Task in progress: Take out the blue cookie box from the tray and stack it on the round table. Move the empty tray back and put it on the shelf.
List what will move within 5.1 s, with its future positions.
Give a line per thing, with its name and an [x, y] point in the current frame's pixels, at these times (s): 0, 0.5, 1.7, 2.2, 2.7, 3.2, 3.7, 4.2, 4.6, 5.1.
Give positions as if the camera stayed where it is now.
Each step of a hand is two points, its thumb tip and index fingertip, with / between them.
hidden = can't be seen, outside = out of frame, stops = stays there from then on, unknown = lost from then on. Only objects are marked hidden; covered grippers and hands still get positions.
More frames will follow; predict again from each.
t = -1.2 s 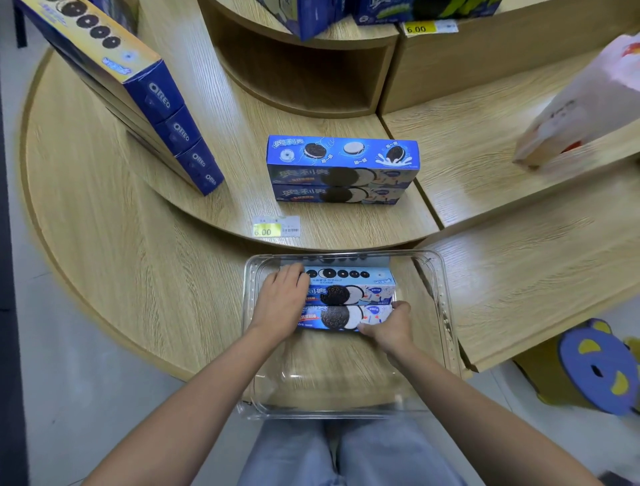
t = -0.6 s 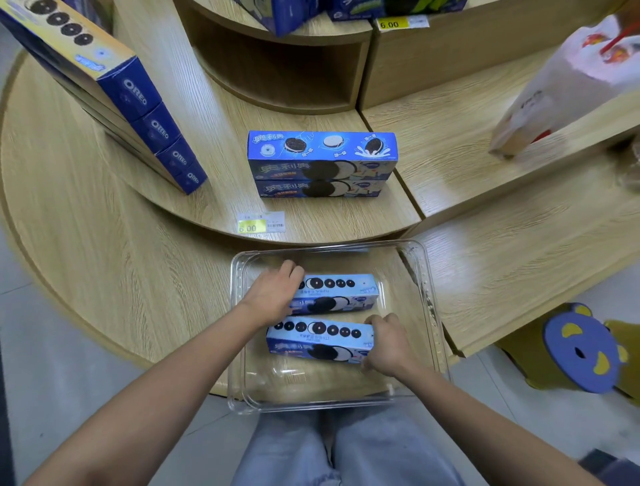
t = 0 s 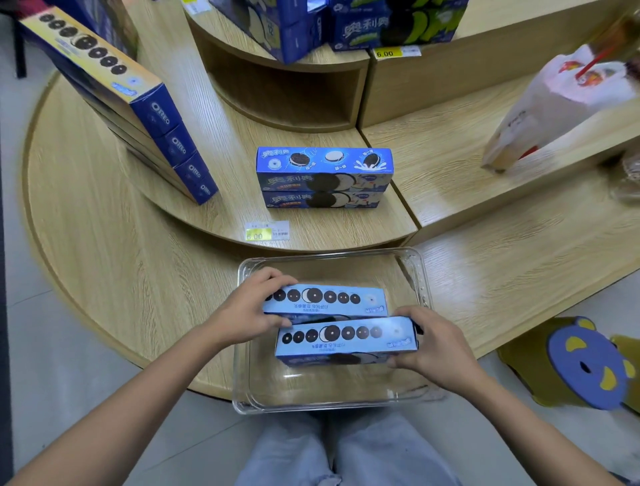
blue Oreo cookie box: [326, 302] [313, 153] [326, 162] [327, 163] [329, 164] [334, 160] stops
blue Oreo cookie box: [346, 340] [366, 297] [333, 122] [334, 124] [339, 123] [339, 117] stops
clear plastic tray: [334, 332] [334, 332] [334, 332] [334, 332] [334, 332] [334, 332] [334, 332] [338, 330] [377, 339] outside
left hand: [293, 324]/[300, 282] [274, 178]/[272, 125] [272, 154]/[257, 121] [266, 148]/[259, 118] [268, 147]/[261, 119] [263, 155]/[243, 120] [251, 307]/[233, 290] [251, 332]/[246, 326] [285, 318]/[284, 309] [430, 374]/[425, 369]
right hand: [386, 367]/[388, 320] [420, 333]/[423, 275] [379, 140]/[391, 92] [385, 158]/[390, 88] [389, 159]/[403, 80] [386, 172]/[404, 111] [413, 294]/[430, 274] [418, 324]/[430, 328] [471, 352]/[480, 359] outside

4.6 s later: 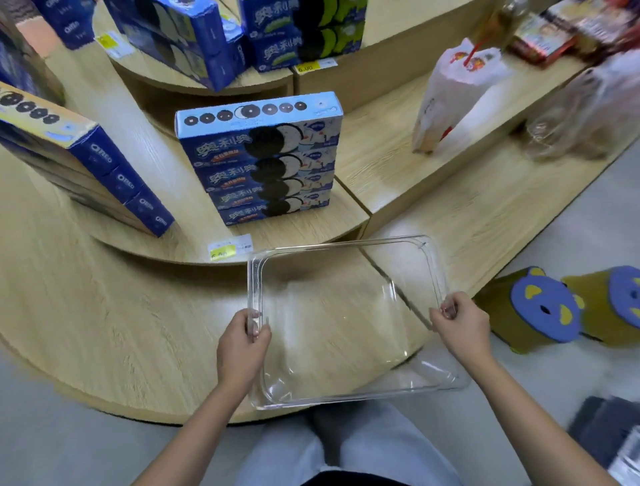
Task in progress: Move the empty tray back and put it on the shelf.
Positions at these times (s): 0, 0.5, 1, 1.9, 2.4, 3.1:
clear plastic tray: [352, 321] [501, 444] outside outside outside outside
left hand: [264, 324]/[262, 316] [404, 339]/[399, 335] outside outside outside outside
right hand: [436, 310]/[444, 314] outside outside outside outside outside

